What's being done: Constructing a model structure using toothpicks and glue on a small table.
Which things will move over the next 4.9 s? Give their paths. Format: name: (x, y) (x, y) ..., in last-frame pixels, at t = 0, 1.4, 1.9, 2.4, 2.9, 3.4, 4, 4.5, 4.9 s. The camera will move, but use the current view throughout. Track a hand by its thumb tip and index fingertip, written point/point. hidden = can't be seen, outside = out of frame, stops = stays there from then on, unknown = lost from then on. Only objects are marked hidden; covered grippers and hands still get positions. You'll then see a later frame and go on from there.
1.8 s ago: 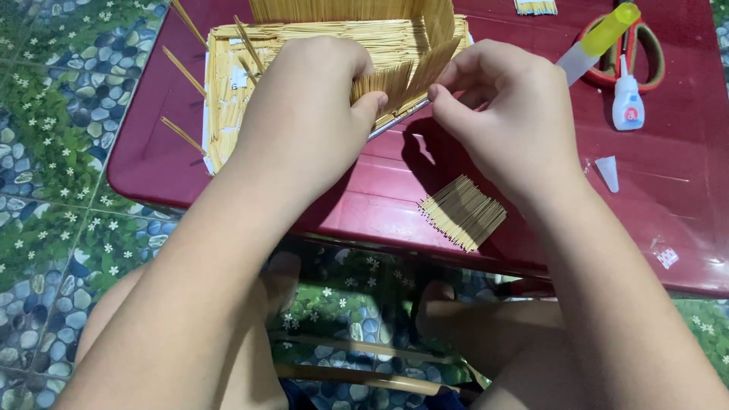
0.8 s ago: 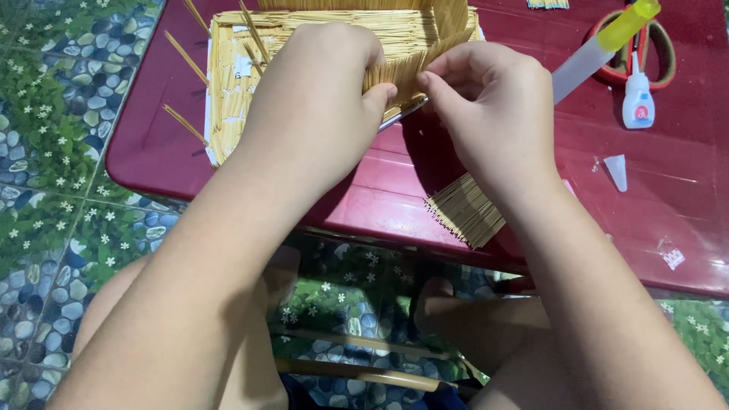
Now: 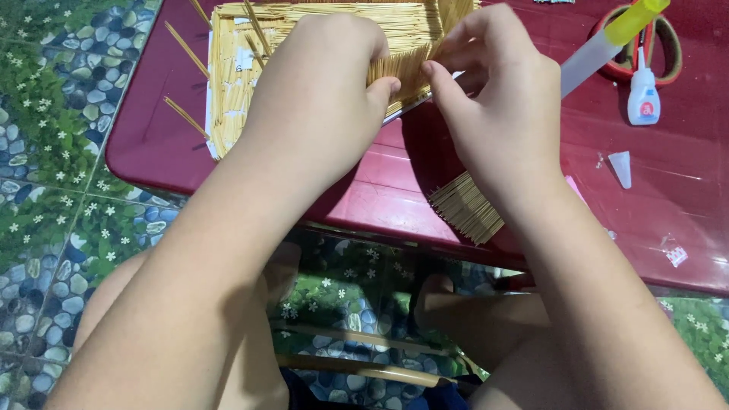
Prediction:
left hand: (389, 82)/(353, 94) (390, 80)/(352, 95) (389, 79)/(352, 93) (388, 81)/(348, 94) (386, 83)/(352, 94) (386, 84)/(355, 88) (388, 82)/(361, 83) stops
right hand: (432, 66)/(453, 52) (464, 73)/(445, 67) unknown

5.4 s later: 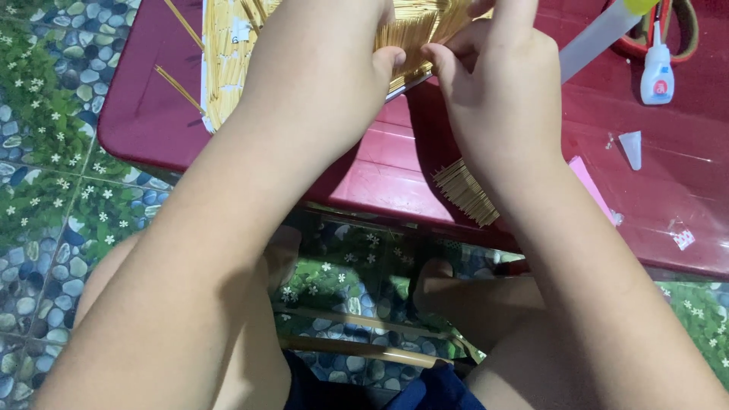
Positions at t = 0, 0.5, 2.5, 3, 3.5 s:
right hand: (430, 50)/(478, 13) (450, 34)/(484, 16) unknown

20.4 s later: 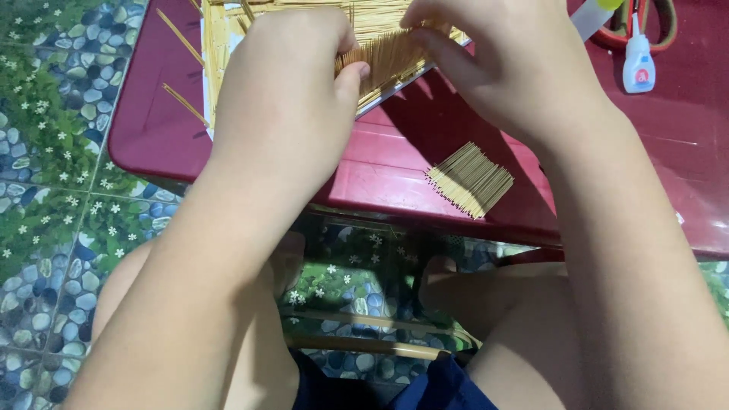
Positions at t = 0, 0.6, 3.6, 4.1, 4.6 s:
toothpick wall panel: (394, 56) (395, 59) hidden (397, 41) (397, 41)

